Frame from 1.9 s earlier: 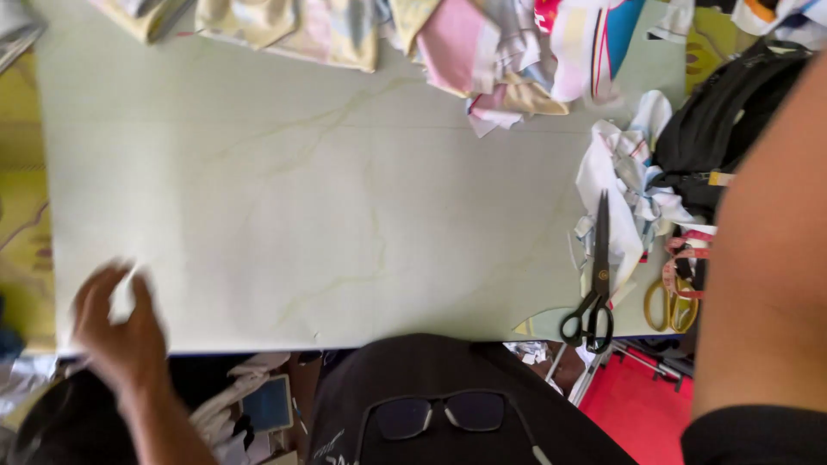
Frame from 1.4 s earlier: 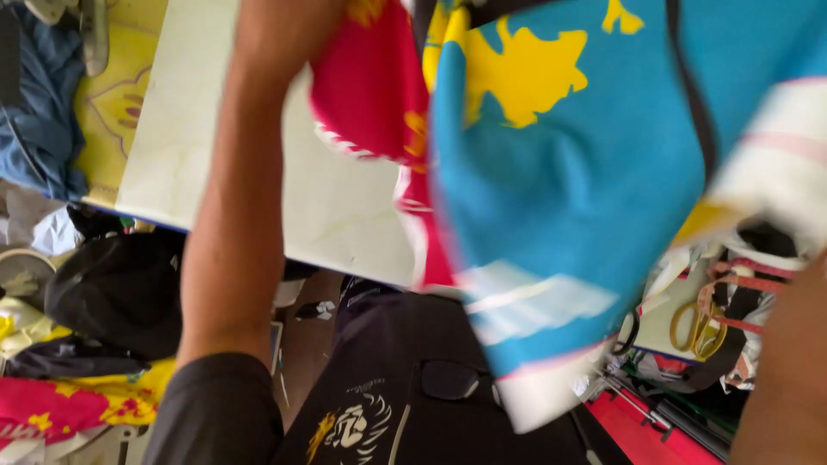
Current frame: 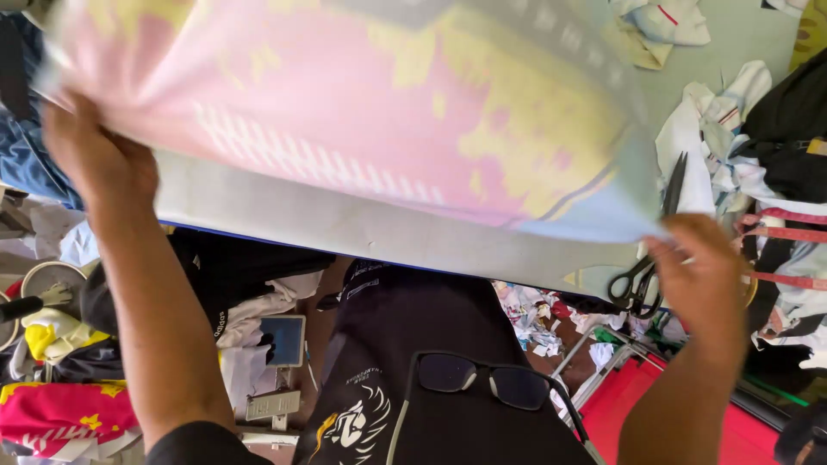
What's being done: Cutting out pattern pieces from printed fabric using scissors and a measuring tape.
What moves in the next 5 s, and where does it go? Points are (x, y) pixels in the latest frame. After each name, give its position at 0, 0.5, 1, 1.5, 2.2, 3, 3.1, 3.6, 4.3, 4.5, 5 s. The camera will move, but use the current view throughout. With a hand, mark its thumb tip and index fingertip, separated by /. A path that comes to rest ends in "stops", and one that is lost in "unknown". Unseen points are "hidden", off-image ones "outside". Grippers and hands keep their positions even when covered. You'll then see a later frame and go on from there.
large printed jersey fabric panel: (362, 110) (456, 151) (466, 102) (459, 64) (386, 152) (386, 149) (379, 151) (393, 141) (391, 117) (395, 127) (395, 124)
pink and white fabric scrap: (587, 50) (587, 50) (587, 50) (587, 50) (587, 50) (645, 56) (632, 54) stops
left hand: (74, 92)/(79, 65) (232, 106)/(206, 97) unknown
right hand: (649, 241)/(651, 227) (608, 200)/(624, 196) (715, 159)/(737, 124) (732, 166)/(743, 152) (600, 255)/(600, 254) (660, 65)/(667, 47) (673, 85)/(684, 77) (645, 138)/(649, 137) (638, 69)/(634, 66) (636, 78)/(635, 70) (639, 74)/(642, 68)

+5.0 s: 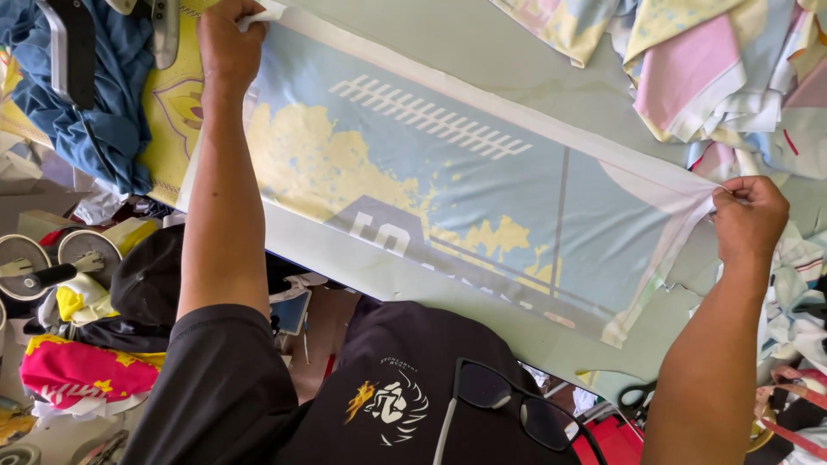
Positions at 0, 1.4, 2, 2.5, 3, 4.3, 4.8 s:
large printed jersey fabric panel: (446, 181) (433, 177) (429, 173) (427, 170) (436, 181) (623, 196) (623, 196)
pre-cut jersey pattern piece: (556, 26) (556, 26) (556, 26) (556, 26) (556, 26) outside (552, 25)
left hand: (264, 25)/(269, 15) (296, 163)/(262, 129) (265, 178)/(246, 167) unknown
right hand: (720, 193)/(726, 188) (568, 302)/(583, 293) (645, 334)/(670, 322) (664, 271)/(670, 270) (684, 215)/(685, 216) (580, 39)/(580, 28) (757, 110)/(798, 88)

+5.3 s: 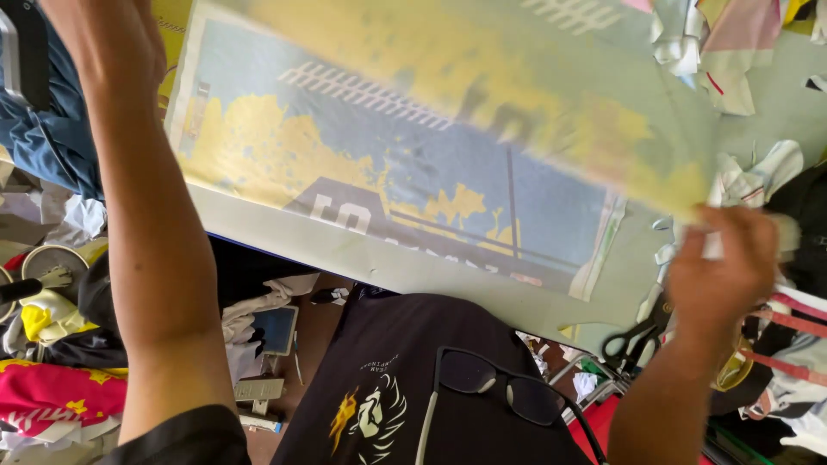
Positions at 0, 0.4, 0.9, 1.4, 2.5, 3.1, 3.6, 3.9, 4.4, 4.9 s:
pre-cut jersey pattern piece: (478, 84) (377, 155) (384, 152) (386, 150) (387, 174) (372, 187) (380, 170) (387, 162) (391, 157) (383, 160)
right hand: (700, 216)/(696, 205) (509, 266)/(500, 256) (580, 236)/(587, 238) (587, 234)/(596, 229) (534, 269)/(532, 264) (499, 282)/(499, 273) (545, 264)/(550, 256) (574, 264)/(588, 253) (575, 261)/(589, 250) (580, 256)/(592, 248)

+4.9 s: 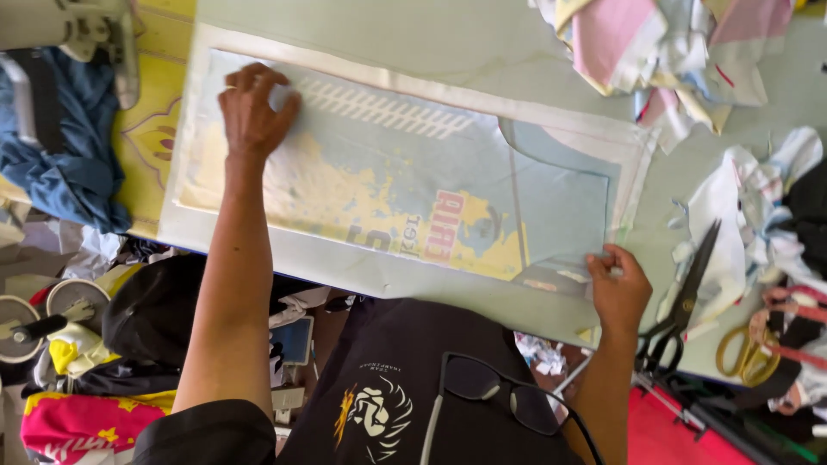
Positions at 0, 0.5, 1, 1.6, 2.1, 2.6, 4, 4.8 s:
pre-cut jersey pattern piece: (388, 174) (382, 172) (377, 171) (379, 173) (380, 169) (385, 162) (400, 172) (374, 164)
left hand: (289, 97)/(282, 83) (447, 112)/(449, 105) (476, 111)/(477, 112) (482, 125)/(486, 112) (460, 272)/(461, 266) (459, 266)/(457, 267) (201, 205)/(187, 200) (556, 232)/(560, 213)
right hand: (592, 257)/(604, 247) (597, 243)/(604, 249) (609, 246)/(623, 247) (609, 249)/(622, 250) (611, 285)/(614, 283) (508, 281)/(507, 283) (532, 290)/(532, 287) (657, 354)/(669, 347)

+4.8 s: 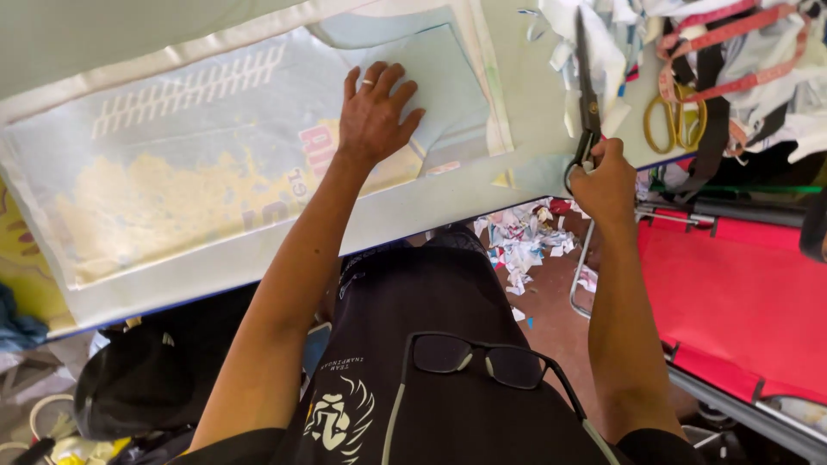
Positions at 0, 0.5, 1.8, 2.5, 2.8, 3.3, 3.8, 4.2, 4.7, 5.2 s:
large black scissors: (589, 116) (513, 266) (493, 202) (479, 182) (476, 173) (462, 169) (462, 159) (546, 190) (522, 134) (513, 134)
left hand: (418, 109)/(409, 88) (422, 109)/(412, 85) (438, 145)/(437, 137) (411, 147)/(411, 132) (416, 130)/(417, 111) (433, 103)/(442, 59) (431, 103)/(441, 59) (436, 105)/(443, 62) (462, 93)/(437, 46) (462, 93)/(437, 45)
right hand: (582, 169)/(591, 156) (513, 308)/(526, 300) (476, 238)/(490, 251) (453, 217)/(470, 238) (447, 212)/(469, 235) (433, 202)/(441, 231) (435, 185)/(445, 216) (552, 240)/(556, 242) (527, 182)/(559, 185) (514, 179)/(536, 193)

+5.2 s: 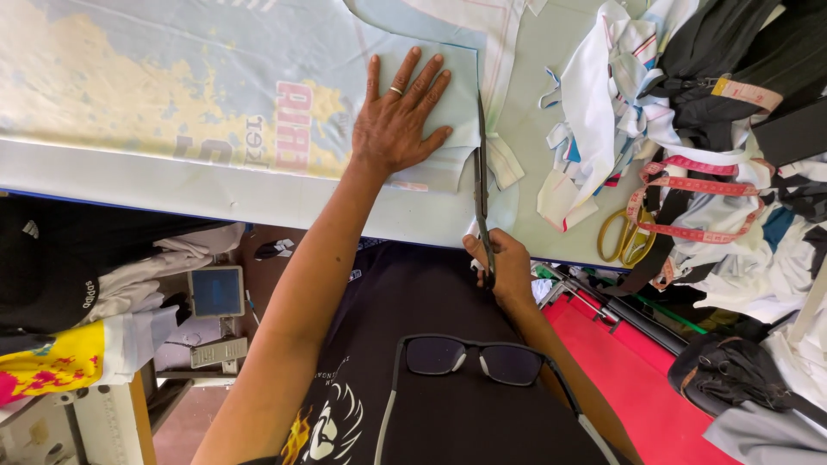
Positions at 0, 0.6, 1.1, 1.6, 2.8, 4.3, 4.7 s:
large black scissors: (482, 191) (482, 177) (481, 157) (485, 139) (580, 44) (488, 38) (463, 34)
left hand: (453, 128)/(450, 69) (450, 127)/(447, 67) (449, 127)/(445, 68) (450, 126)/(445, 66) (465, 152)/(463, 123) (344, 22)/outside outside
right hand: (464, 233)/(477, 254) (464, 222)/(482, 246) (467, 200)/(486, 227) (467, 179)/(495, 205) (611, 77)/(607, 63) (526, 79)/(564, 44) (492, 84)/(534, 54)

